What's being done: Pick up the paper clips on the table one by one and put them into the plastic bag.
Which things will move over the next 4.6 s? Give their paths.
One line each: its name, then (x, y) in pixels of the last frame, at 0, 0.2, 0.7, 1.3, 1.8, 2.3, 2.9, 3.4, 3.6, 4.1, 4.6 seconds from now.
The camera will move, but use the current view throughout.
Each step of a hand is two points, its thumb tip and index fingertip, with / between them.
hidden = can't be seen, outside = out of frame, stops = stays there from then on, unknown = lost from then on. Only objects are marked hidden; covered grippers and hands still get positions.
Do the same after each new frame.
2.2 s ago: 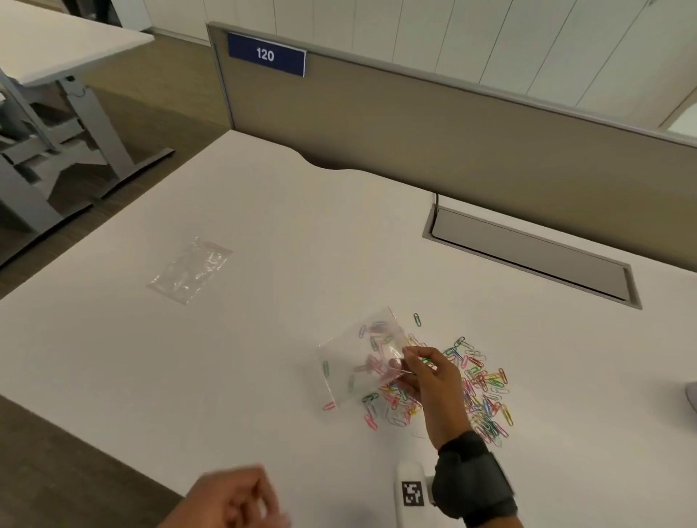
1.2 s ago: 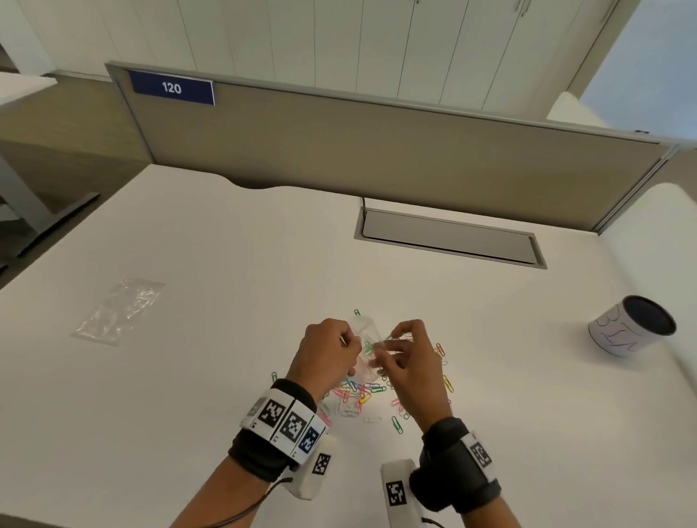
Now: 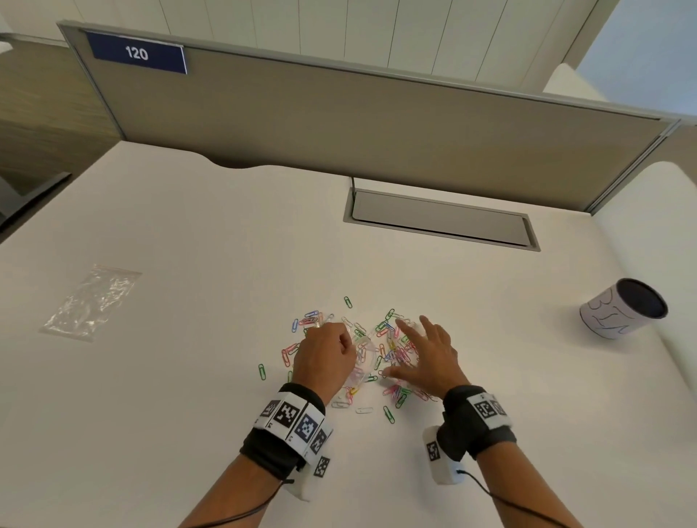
pile of colorful paper clips: (365, 354) (365, 353) (361, 350) (351, 349) (349, 349) (357, 351) (356, 349) (349, 346) (349, 346) (343, 341) (344, 340)
right hand: (386, 371)/(399, 325) (394, 367)/(394, 338) (407, 357)/(400, 355) (375, 347)/(374, 343) (368, 345)/(363, 343) (394, 404)/(418, 360) (405, 384)/(404, 381) (394, 358)/(395, 354) (375, 358)/(380, 356) (395, 361)/(392, 349) (394, 384)/(404, 359)

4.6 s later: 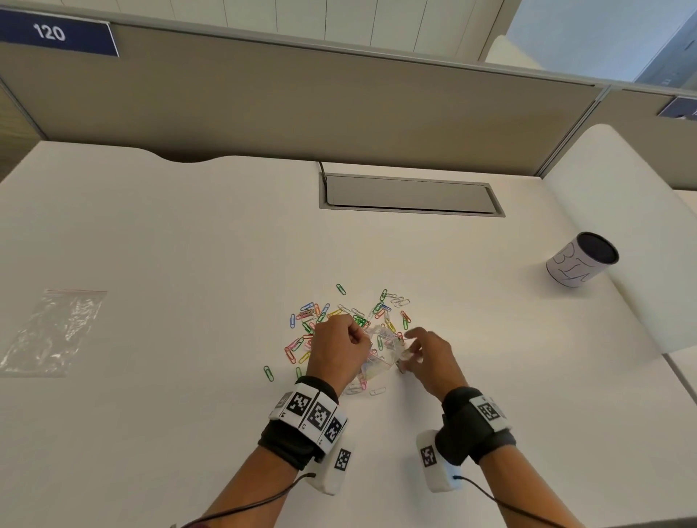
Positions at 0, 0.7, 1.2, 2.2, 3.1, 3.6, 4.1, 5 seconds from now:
pile of colorful paper clips: (346, 328) (344, 325) (345, 326) (341, 324) (340, 329) (336, 328) stops
right hand: (402, 361)/(406, 335) (398, 347)/(393, 345) (396, 338)/(391, 333) (387, 342)/(384, 305) (408, 328)/(406, 325) (383, 338)/(382, 336) (417, 342)/(420, 323) (401, 353)/(395, 351)

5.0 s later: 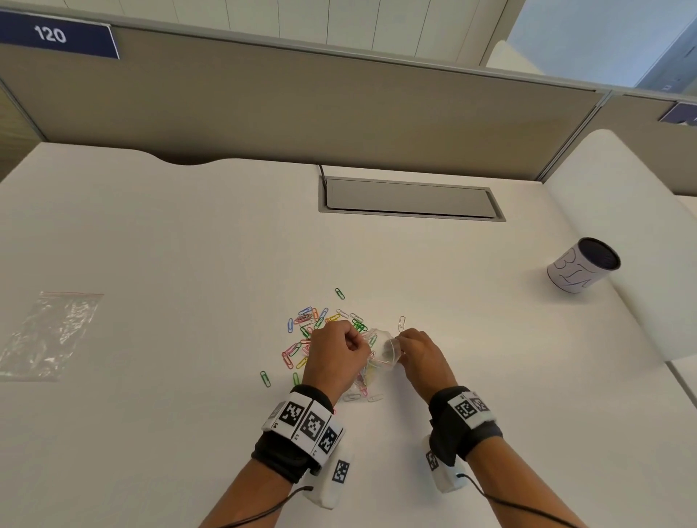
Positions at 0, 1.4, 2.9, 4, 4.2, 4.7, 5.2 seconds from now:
transparent plastic bag: (374, 364) (369, 364) (360, 363) (351, 365) (350, 366) (352, 370) (357, 370)
left hand: (364, 341)/(363, 347) (353, 342)/(353, 345) (351, 343)/(348, 347) (338, 347)/(335, 352) (333, 349)/(331, 354) (338, 349)/(334, 353) (345, 350)/(342, 354)
right hand: (400, 359)/(394, 356) (406, 350)/(410, 334) (381, 345)/(374, 340) (374, 387)/(378, 354) (360, 400)/(363, 349) (369, 362)/(370, 365) (389, 340)/(386, 334)

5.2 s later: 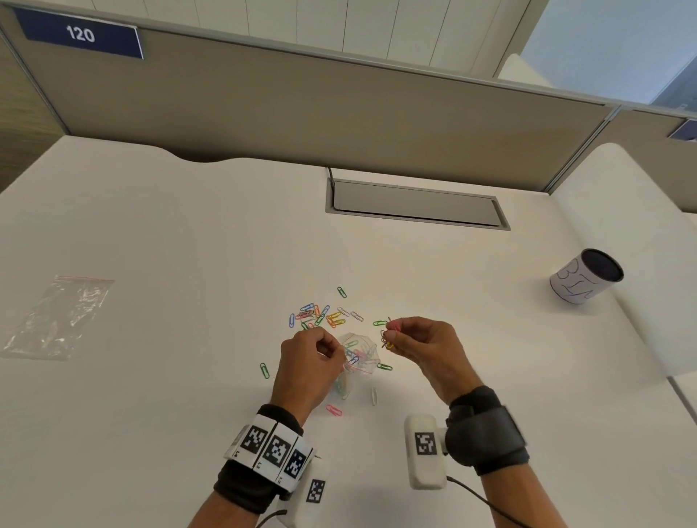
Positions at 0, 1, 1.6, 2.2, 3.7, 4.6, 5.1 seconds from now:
transparent plastic bag: (354, 365) (333, 357) (239, 328) (243, 346) (290, 346) (294, 349) (295, 359)
pile of colorful paper clips: (326, 323) (330, 325) (315, 341) (321, 345) (336, 363) (327, 365) (334, 377)
left hand: (343, 345)/(341, 348) (314, 333)/(314, 338) (209, 309)/(208, 313) (214, 326)/(216, 332) (275, 326)/(275, 328) (280, 328)/(282, 325) (286, 334)/(286, 332)
right hand: (387, 337)/(384, 331) (372, 384)/(374, 356) (254, 419)/(256, 374) (265, 439)/(257, 389) (332, 342)/(327, 341) (300, 327)/(296, 317) (305, 336)/(290, 336)

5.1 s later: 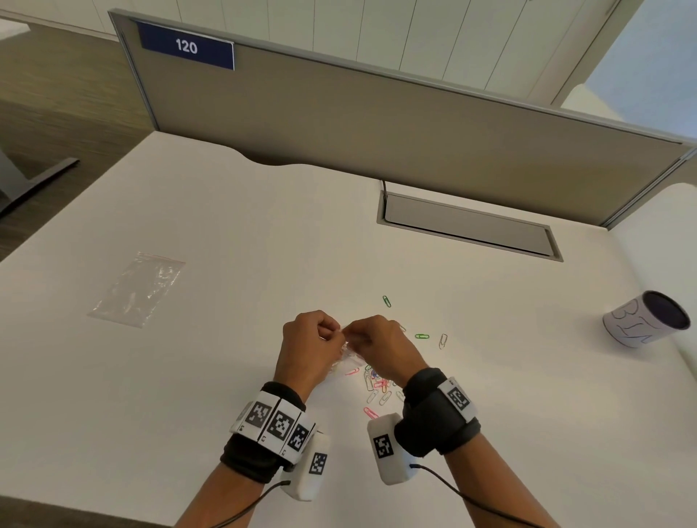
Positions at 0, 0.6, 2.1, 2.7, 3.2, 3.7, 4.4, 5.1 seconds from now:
pile of colorful paper clips: (378, 380) (382, 367) (389, 369) (381, 377) (385, 376) (377, 364) (377, 370) (385, 367)
left hand: (339, 332)/(339, 330) (332, 330)/(333, 330) (349, 344)/(346, 338) (347, 345)/(345, 330) (346, 347)/(345, 330) (340, 340)/(339, 326) (340, 343)/(339, 329) (342, 346)/(342, 332)
right hand: (355, 337)/(340, 335) (389, 413)/(404, 367) (391, 339)/(386, 329) (362, 341)/(344, 337) (371, 331)/(364, 330) (382, 371)/(386, 351) (367, 387)/(363, 352) (391, 366)/(382, 365)

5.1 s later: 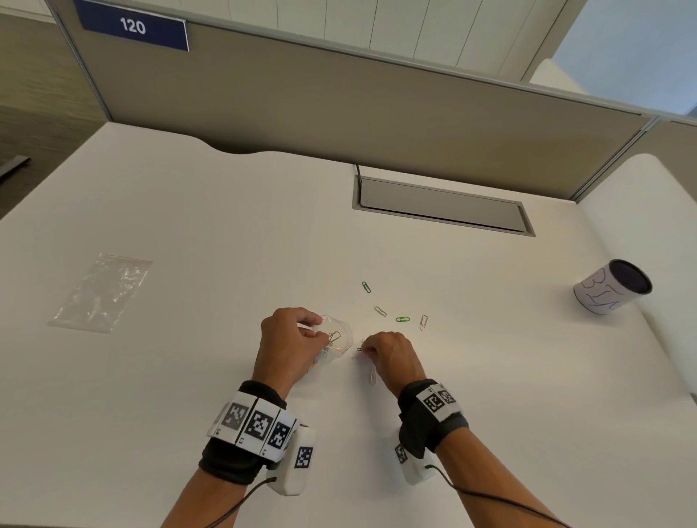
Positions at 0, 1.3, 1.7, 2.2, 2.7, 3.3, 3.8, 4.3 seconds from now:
pile of colorful paper clips: (368, 353) (375, 357) (368, 349) (365, 350) (369, 342) (364, 334) (369, 345) (369, 345)
right hand: (373, 351)/(365, 351) (385, 385)/(398, 359) (366, 359)/(372, 337) (366, 352)/(362, 349) (377, 345)/(369, 344) (352, 320)/(353, 311) (378, 311)/(367, 296) (373, 366)/(380, 326)

